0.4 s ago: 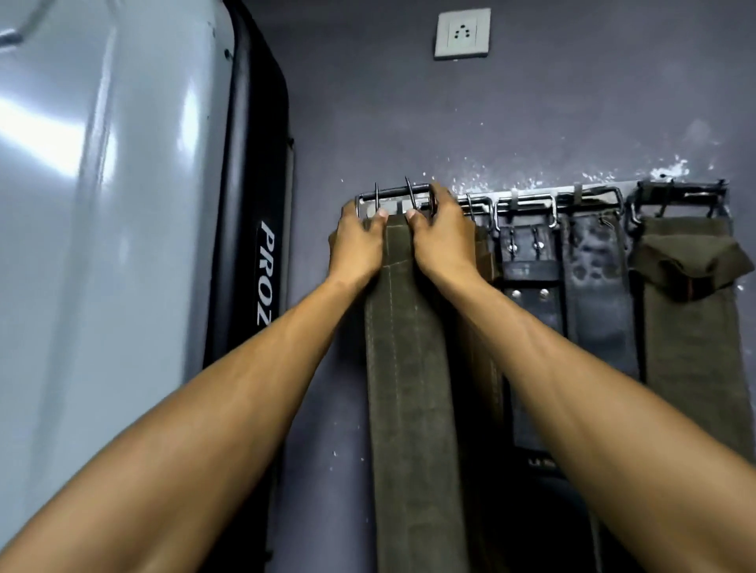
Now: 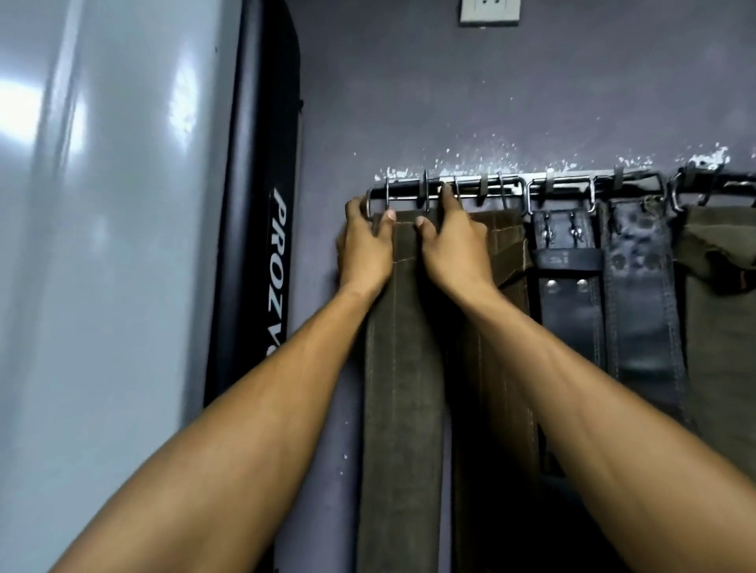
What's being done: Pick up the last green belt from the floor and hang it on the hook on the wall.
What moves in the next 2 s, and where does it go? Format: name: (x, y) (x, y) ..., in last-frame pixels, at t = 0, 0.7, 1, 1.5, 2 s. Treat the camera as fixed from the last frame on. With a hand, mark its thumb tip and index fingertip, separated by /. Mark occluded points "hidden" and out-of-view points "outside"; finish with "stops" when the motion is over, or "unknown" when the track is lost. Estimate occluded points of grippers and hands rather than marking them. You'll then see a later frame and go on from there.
olive green weightlifting belt: (404, 396) (426, 469) (415, 480) (415, 529) outside
left hand: (390, 212)/(371, 203) (404, 388)/(418, 389) (394, 429)/(415, 439) outside outside
right hand: (423, 217)/(442, 190) (428, 391)/(461, 343) (428, 436)/(426, 425) outside outside

